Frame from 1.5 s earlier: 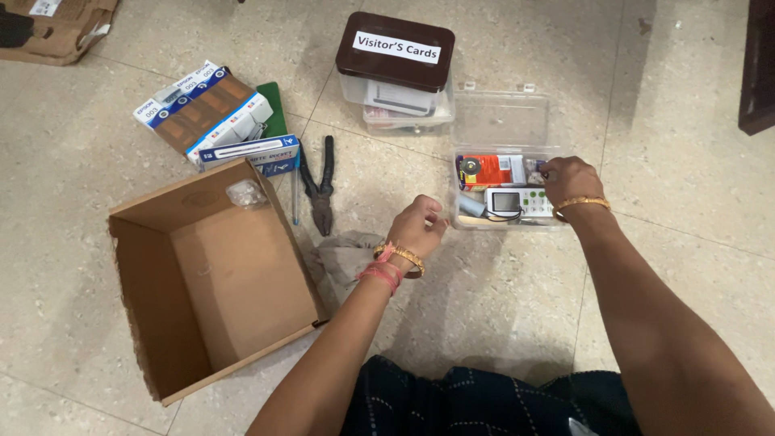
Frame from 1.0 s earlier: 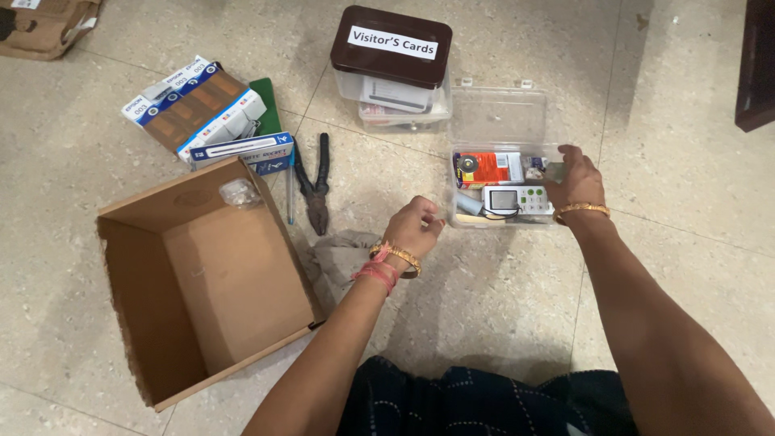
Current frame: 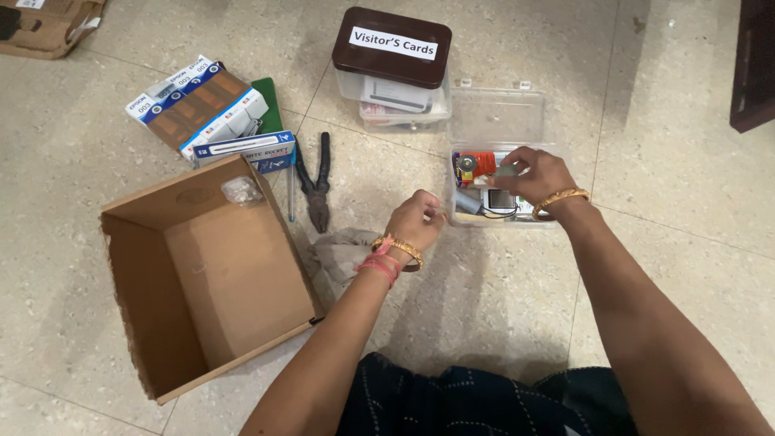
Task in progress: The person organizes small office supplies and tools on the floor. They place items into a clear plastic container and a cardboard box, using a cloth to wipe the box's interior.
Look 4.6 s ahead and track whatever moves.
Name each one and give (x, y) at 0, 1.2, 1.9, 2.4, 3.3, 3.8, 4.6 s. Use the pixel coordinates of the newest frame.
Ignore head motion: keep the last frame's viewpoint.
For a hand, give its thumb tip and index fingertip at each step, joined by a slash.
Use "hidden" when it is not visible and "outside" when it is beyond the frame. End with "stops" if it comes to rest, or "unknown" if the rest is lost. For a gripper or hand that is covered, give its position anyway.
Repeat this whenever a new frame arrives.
small pale green bottle: (504, 174) (444, 177) (468, 187) stops
white remote control: (511, 201) (503, 200) (521, 202) (527, 202) (525, 198) stops
light blue roll: (467, 203) (494, 193) (535, 216) stops
left hand: (443, 217)/(432, 205) (448, 190)/(437, 186) (467, 201)/(457, 194) stops
right hand: (489, 184)/(505, 167) (496, 204)/(500, 188) (546, 216)/(542, 216) (569, 206)/(580, 193) (561, 215)/(560, 215) (540, 210)/(557, 215) (533, 196)/(549, 195)

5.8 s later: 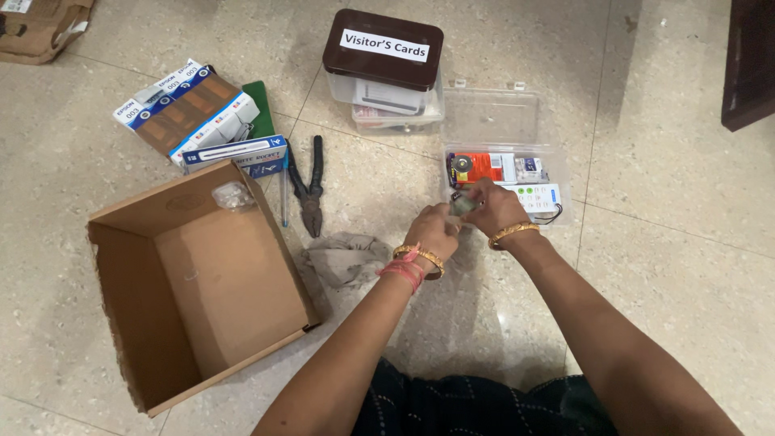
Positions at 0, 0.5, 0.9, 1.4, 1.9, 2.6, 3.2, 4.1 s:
small pale green bottle: (463, 206) (460, 195) (476, 182) (462, 203) (458, 209) (458, 200) (458, 207) hidden
left hand: (452, 226)/(447, 208) (453, 231)/(445, 211) (453, 231)/(443, 211) (456, 230)/(445, 209) (457, 232)/(447, 210) (457, 232)/(444, 205) (455, 233)/(444, 207) (481, 244)/(485, 222)
right hand: (462, 219)/(473, 199) (457, 212)/(475, 194) (458, 195)/(468, 179) (462, 209)/(471, 196) (475, 211)/(460, 195) (465, 219)/(469, 203) (477, 215)/(466, 206) (485, 220)/(475, 196)

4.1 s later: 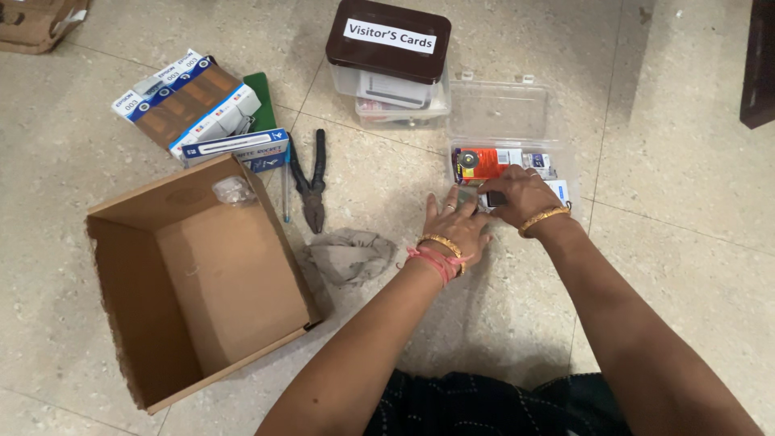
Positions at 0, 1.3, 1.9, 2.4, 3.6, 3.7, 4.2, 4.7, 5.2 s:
pen with blue cap: (286, 187) hidden (305, 171) (406, 197) (363, 175) (361, 166) (346, 144) (361, 147) (351, 212)
crumpled grey cloth: (350, 256) (350, 256) (354, 260) (417, 176) (396, 201) (400, 199) (397, 186) (400, 188) (408, 214)
left hand: (487, 240)/(492, 217) (329, 188)/(304, 181) (315, 184)/(306, 179) (407, 189)/(403, 178) (355, 133)/(353, 138) (344, 121)/(345, 125) (326, 100)/(327, 105) (351, 110)/(352, 113) (348, 151)/(340, 145)
right hand: (493, 215)/(482, 190) (377, 228)/(374, 217) (354, 275)/(354, 248) (409, 157)/(409, 156) (386, 202)/(395, 179) (388, 203)/(405, 182) (385, 191)/(399, 168) (389, 199)/(399, 178) (389, 209)/(418, 198)

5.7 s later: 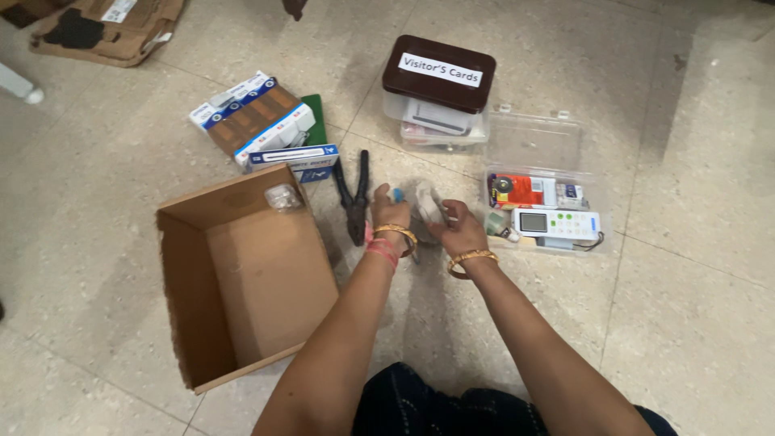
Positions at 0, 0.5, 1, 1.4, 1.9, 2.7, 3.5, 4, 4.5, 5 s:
pen with blue cap: (398, 212) (394, 221) (389, 229) stops
small clear packet with blue label: (569, 194) (569, 194) (569, 194) (569, 194) (579, 189) (576, 195) (585, 174) (398, 191) (273, 221) (290, 224)
left hand: (403, 201)/(387, 184) (407, 204)/(395, 192) (445, 185)/(443, 179) (465, 204)/(465, 199) (509, 217)/(505, 198) (514, 219)/(511, 192) (513, 207)/(505, 181) (400, 215)/(390, 166) (264, 242)/(248, 219) (278, 236)/(272, 213)
right hand: (430, 225)/(447, 202) (436, 224)/(441, 204) (564, 169)/(554, 150) (620, 201)/(611, 189) (599, 201)/(588, 182) (578, 205)/(586, 185) (587, 177)/(596, 167) (408, 179)/(407, 169) (305, 262)/(312, 231) (308, 268)/(316, 246)

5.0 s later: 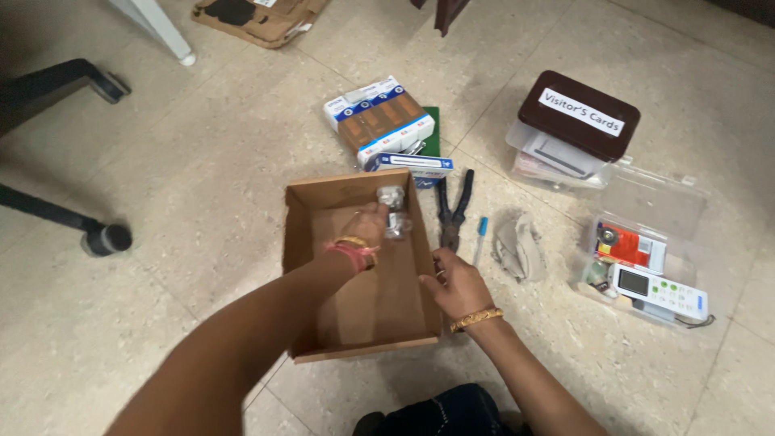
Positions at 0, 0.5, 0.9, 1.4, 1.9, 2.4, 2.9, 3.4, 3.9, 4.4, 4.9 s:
small pale green bottle: (598, 275) (598, 275) (598, 275) (615, 290) (614, 287) (656, 279) (707, 270) (695, 270) stops
white remote control: (659, 292) (659, 292) (659, 292) (688, 299) (708, 301) (749, 303) outside stops
clear plastic hinged container: (644, 264) (644, 264) (644, 264) (644, 264) (644, 264) (644, 264) (644, 264) (644, 264) (661, 269) (695, 283) (682, 287)
small clear packet with blue label: (397, 225) (406, 226) (414, 226) stops
left hand: (384, 235)/(383, 211) (498, 199)/(499, 184) (641, 252)/(648, 239) (638, 283)/(655, 281) (640, 284)/(638, 282) (646, 282)/(636, 283) (747, 288)/(750, 259) (652, 269)/(657, 240) (618, 256)/(621, 237) (615, 215)/(611, 233) (608, 284)/(590, 271)
right hand: (423, 278)/(433, 258) (519, 260)/(519, 246) outside (733, 321)/(726, 295) (724, 322)/(719, 292) (723, 322)/(719, 292) (768, 278)/(749, 260) (729, 282)/(730, 267) (744, 250)/(746, 241) outside (730, 327)/(747, 328)

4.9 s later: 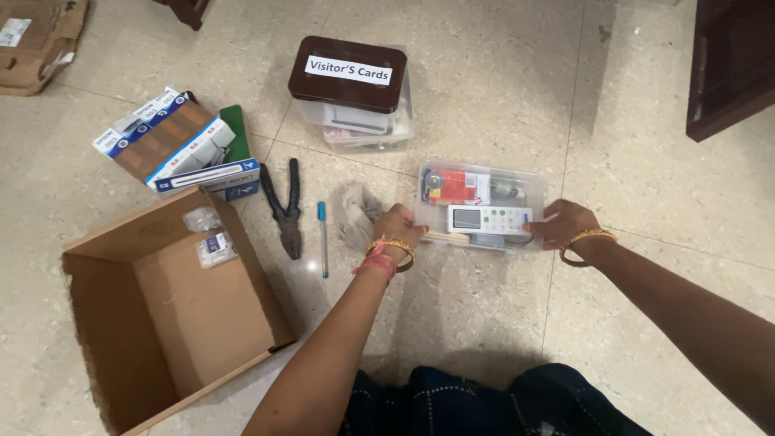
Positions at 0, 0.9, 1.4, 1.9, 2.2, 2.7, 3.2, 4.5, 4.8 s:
clear plastic hinged container: (481, 207) (441, 159) (367, 100) (356, 93) (355, 75) (356, 71) (362, 82) (345, 77) (334, 82)
left hand: (427, 228)/(410, 221) (365, 187)/(365, 153) (314, 166)/(283, 112) (303, 159)/(273, 117) (305, 152)/(270, 104) (302, 148)/(240, 66) (288, 153)/(259, 78) (295, 125)/(184, 11) (205, 85)/(236, 70)
right hand: (524, 228)/(543, 222) (527, 144)/(505, 136) (455, 139)/(450, 77) (444, 130)/(444, 87) (448, 122)/(452, 71) (462, 116)/(463, 23) (468, 117)/(443, 49) (451, 105)/outside (431, 123)/(406, 22)

